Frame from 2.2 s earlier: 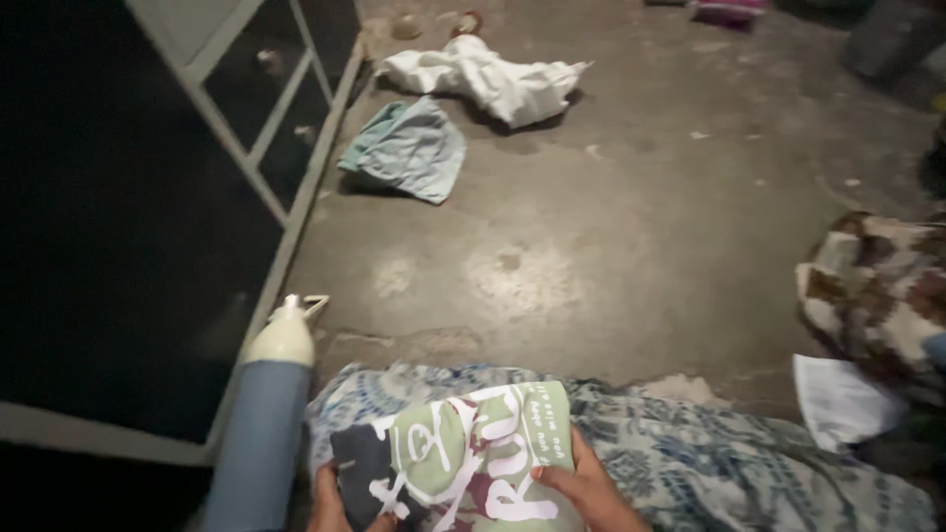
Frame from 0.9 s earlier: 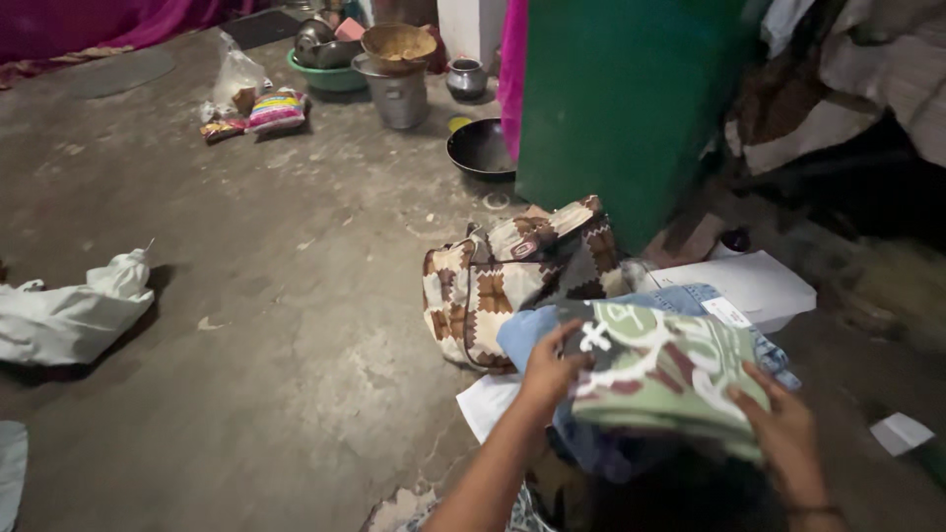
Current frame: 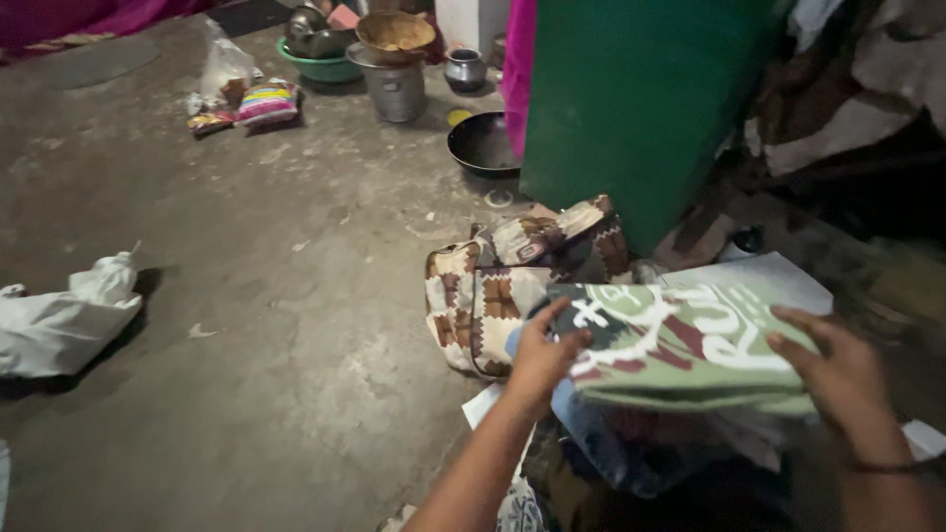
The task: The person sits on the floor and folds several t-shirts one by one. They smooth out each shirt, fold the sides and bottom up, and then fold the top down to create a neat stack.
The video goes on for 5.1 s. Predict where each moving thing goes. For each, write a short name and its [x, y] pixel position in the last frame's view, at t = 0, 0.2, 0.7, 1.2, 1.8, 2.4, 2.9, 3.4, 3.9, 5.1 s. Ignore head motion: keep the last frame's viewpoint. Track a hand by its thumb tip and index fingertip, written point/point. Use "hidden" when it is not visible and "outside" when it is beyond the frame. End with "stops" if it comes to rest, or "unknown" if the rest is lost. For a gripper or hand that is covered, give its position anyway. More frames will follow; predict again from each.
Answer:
green printed t-shirt: [683, 346] [679, 386] [684, 359] [673, 408] [540, 467] hidden hidden hidden hidden hidden
pale grey marbled t-shirt: [3, 480] [3, 480] [3, 480] [3, 480] [3, 480] [3, 480] [3, 480] [3, 480] outside outside
left hand: [587, 339]/[569, 303] [611, 389]/[594, 343] [632, 379]/[626, 334] [535, 389]/[512, 339] outside outside outside outside outside outside
right hand: [771, 344]/[775, 319] [754, 415]/[762, 391] [734, 388]/[738, 352] [620, 410]/[635, 356] outside/[211, 502] outside outside outside outside outside/[133, 456]

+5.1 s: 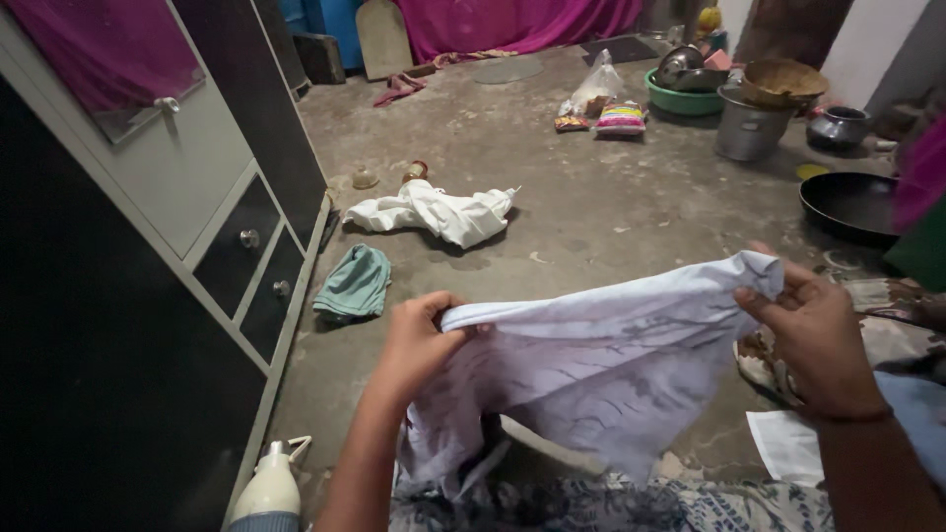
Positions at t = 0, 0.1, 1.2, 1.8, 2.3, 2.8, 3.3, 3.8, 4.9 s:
pale grey marbled t-shirt: [591, 369] [585, 359] [608, 364] [596, 398] [586, 326] [617, 531] [603, 520] [601, 523] [594, 442]
left hand: [470, 328]/[473, 316] [470, 330]/[468, 315] [386, 309]/[364, 284] [358, 364]/[345, 367] [335, 180]/[342, 183] outside outside outside [369, 388]/[361, 394]
right hand: [739, 296]/[747, 255] [751, 281]/[751, 267] [928, 250]/[912, 245] [852, 295]/[841, 298] [880, 253]/[875, 249] [929, 497]/[911, 495] outside outside [861, 420]/[856, 423]

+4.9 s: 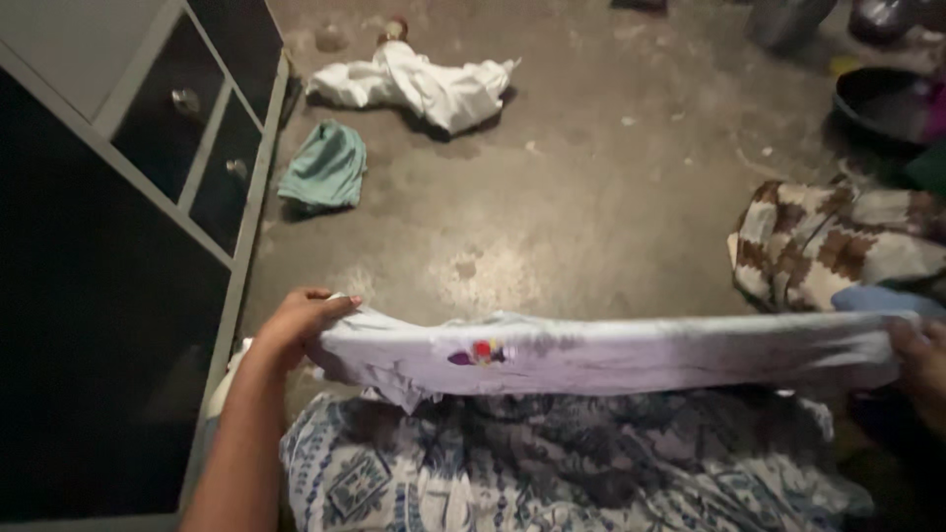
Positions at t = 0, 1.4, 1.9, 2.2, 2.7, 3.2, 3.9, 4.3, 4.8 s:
pale grey marbled t-shirt: [591, 358] [571, 484] [564, 480] [563, 480] [568, 476] [562, 450] [564, 430] [570, 485] [564, 482]
left hand: [353, 300]/[344, 305] [412, 471]/[388, 438] [363, 497]/[336, 487] [397, 518]/[366, 472] [409, 368]/[396, 340] [416, 392]/[401, 391] [358, 333]/[364, 321] [330, 526]/[331, 496] [349, 462]/[343, 437]
right hand: [866, 343]/[856, 346] [848, 522]/[850, 512] [864, 509]/[882, 490] [850, 528]/[869, 495] [737, 371]/[733, 348] [675, 371]/[697, 363] [753, 354]/[754, 351] [835, 458]/[834, 446] [733, 455]/[731, 426]

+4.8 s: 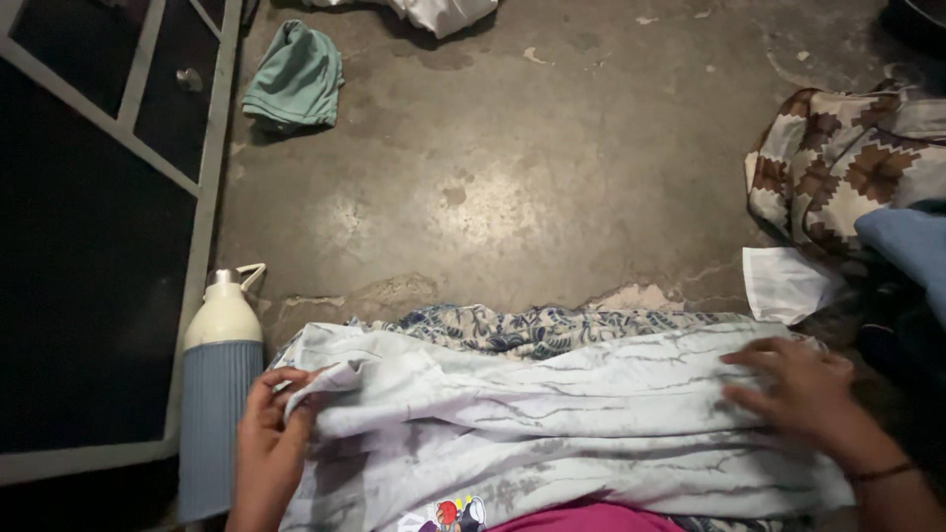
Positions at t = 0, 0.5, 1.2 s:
pale grey marbled t-shirt: [547, 421] [541, 431] [559, 361]
left hand: [315, 402]/[308, 377] [278, 395]/[266, 380] [279, 195]/[268, 186]
right hand: [728, 400]/[731, 369] [738, 368]/[742, 359] [745, 232]/[759, 217]

